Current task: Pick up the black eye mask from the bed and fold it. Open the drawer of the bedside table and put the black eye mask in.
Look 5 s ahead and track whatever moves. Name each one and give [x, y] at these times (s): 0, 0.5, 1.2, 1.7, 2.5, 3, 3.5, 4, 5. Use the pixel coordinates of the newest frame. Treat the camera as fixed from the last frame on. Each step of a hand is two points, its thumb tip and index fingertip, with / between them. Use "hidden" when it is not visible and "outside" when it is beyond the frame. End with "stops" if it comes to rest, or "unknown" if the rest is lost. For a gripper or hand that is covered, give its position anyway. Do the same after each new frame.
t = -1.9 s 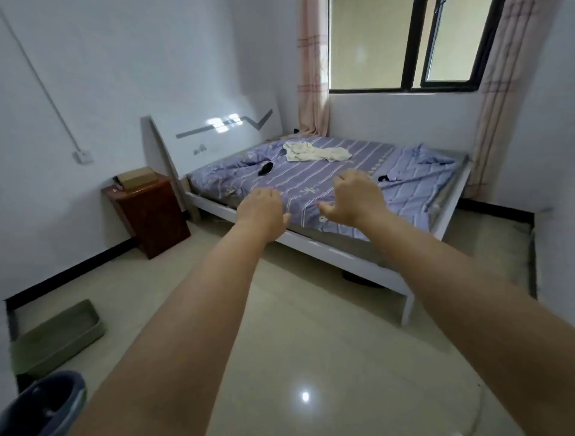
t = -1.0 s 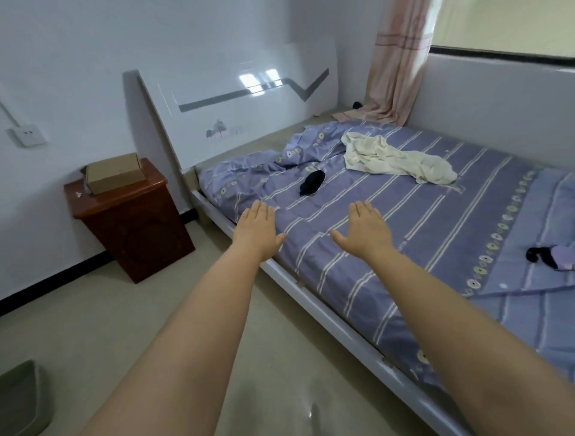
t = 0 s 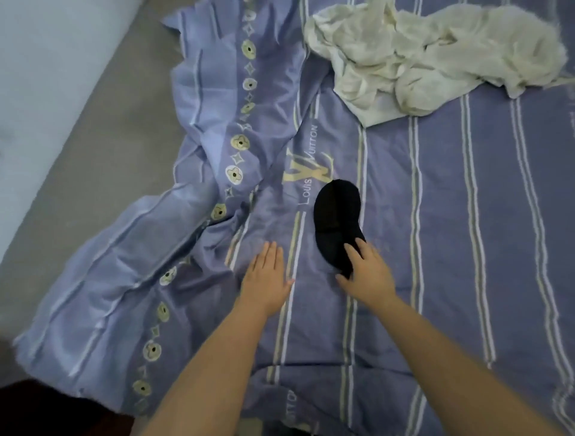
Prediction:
black and pink eye mask: [338, 223] [334, 232] [334, 241] [335, 240] outside hidden [422, 69] outside outside
left hand: [291, 272]/[276, 241] [314, 273]/[311, 242] [315, 230]/[310, 237] [327, 226]/[327, 224] outside unknown
right hand: [336, 272]/[348, 243] [349, 278]/[347, 274] [379, 235]/[378, 227] [403, 235]/[397, 243] [529, 279]/outside unknown

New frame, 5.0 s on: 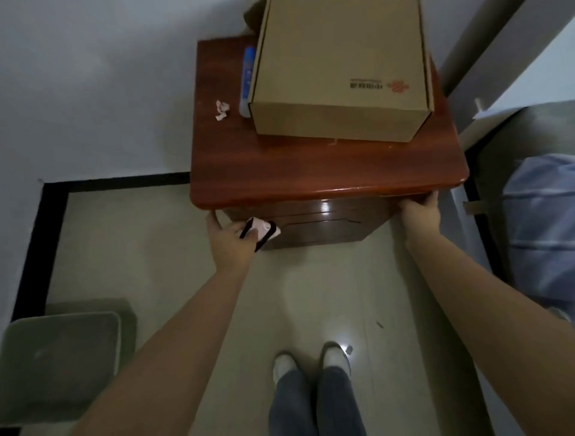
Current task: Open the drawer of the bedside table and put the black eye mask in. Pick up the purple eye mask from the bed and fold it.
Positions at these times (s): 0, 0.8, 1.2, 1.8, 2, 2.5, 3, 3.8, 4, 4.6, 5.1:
black and pink eye mask: [261, 232] [254, 286] [267, 242] [271, 226] stops
wooden bedside table drawer: [319, 205] [323, 243] [331, 246] stops
left hand: [252, 227]/[248, 224] [252, 285]/[254, 280] [247, 239]/[247, 235] [319, 269]/[320, 233] [487, 344]/[523, 293] unknown
right hand: [402, 201]/[429, 183] [394, 268]/[415, 238] [355, 277]/[354, 266] [368, 276]/[367, 240] [559, 358]/outside unknown

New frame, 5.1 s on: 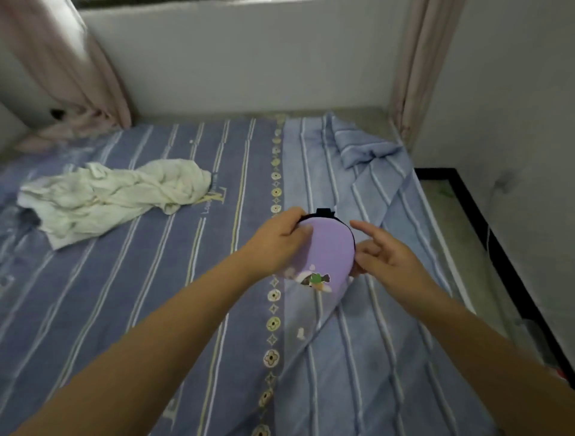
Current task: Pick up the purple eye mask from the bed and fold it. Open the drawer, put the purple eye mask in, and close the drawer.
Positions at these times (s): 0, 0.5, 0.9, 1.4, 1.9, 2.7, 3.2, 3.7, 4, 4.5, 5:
purple eye mask: [323, 253] [322, 77] outside hidden hidden outside [153, 232] hidden hidden hidden outside
left hand: [306, 223]/[310, 230] outside outside outside outside [274, 23]/outside [176, 231]/[185, 170] unknown
right hand: [353, 254]/[347, 220] [376, 77]/[333, 55] [435, 20]/outside unknown

